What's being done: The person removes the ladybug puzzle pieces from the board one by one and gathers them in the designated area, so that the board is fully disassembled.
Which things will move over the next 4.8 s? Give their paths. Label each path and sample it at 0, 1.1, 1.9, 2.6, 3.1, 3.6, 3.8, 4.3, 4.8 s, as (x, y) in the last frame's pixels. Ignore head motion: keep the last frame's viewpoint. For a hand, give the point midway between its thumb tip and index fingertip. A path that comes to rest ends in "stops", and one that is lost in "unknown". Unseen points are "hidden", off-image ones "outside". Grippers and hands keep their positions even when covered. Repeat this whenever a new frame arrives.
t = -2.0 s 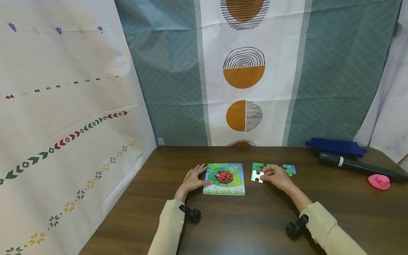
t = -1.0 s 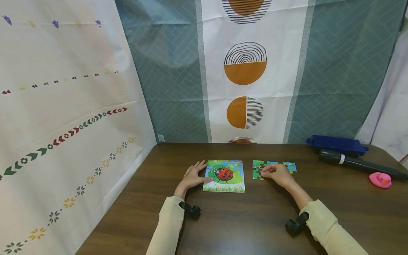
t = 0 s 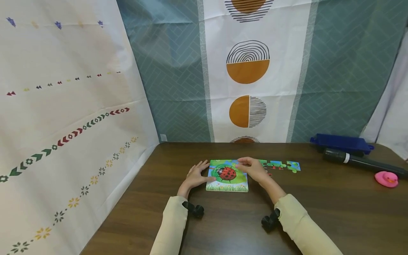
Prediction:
red spotted puzzle piece: (228, 174) (227, 172) (227, 172) (229, 169) (228, 169) (228, 167) (228, 166) (232, 162) (253, 161)
right hand: (235, 163) (227, 171) (226, 174) (227, 173) (228, 169) (228, 166) (229, 164) (233, 159) (255, 156)

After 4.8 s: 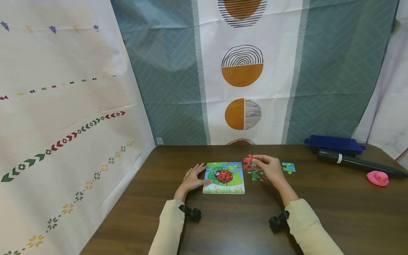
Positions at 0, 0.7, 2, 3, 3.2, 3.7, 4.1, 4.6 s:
red spotted puzzle piece: (249, 162) (275, 167) (274, 176) stops
right hand: (251, 158) (276, 162) (276, 172) (275, 173) (269, 169) (234, 175) stops

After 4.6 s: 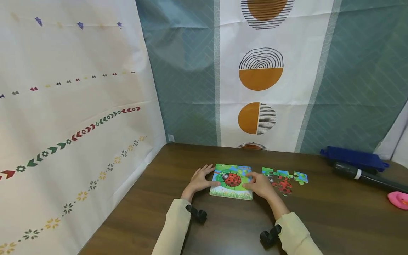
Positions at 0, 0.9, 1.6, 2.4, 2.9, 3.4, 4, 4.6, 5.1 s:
green and red puzzle piece: (245, 181) (244, 179) (245, 178) (246, 171) (275, 168) (297, 176) (302, 185) (304, 189) (305, 189)
right hand: (242, 181) (242, 179) (244, 181) (249, 170) (278, 166) (299, 174) (304, 185) stops

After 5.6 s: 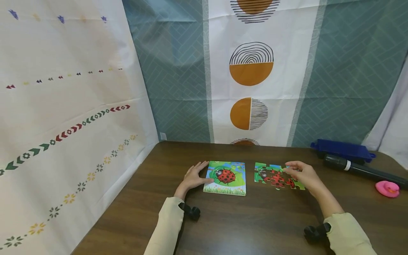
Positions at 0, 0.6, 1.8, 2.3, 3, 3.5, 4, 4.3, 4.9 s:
leaf and grass corner puzzle piece: (210, 187) (210, 187) (210, 186) (213, 182) (214, 181) (232, 167) (260, 181) (261, 187) (261, 189)
right hand: (282, 168) (227, 171) (214, 185) (214, 184) (214, 179) (233, 165) (261, 178) (263, 185) (263, 188)

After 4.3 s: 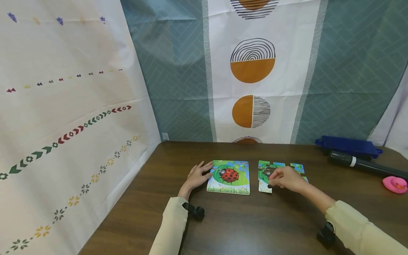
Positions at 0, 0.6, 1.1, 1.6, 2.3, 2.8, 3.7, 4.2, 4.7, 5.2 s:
leaf and grass edge puzzle piece: (228, 188) (228, 188) (228, 188) (228, 188) (228, 188) (228, 188) (227, 185) (227, 184) (229, 179) (254, 165)
right hand: (267, 183) (267, 187) (268, 185) (255, 177) (228, 183) (229, 185) (230, 183) (230, 180) (232, 174) (258, 161)

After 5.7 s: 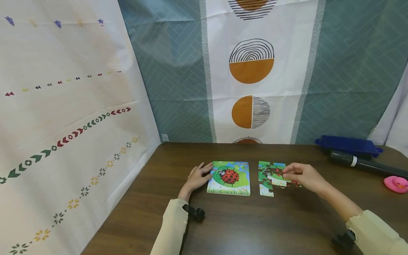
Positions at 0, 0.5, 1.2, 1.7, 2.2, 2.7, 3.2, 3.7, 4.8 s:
leaf and grass edge puzzle piece: (279, 180) (284, 189) (284, 192) stops
right hand: (281, 175) (285, 185) (286, 188) (285, 191) (285, 191) (284, 189) (269, 183) (243, 186) (240, 189)

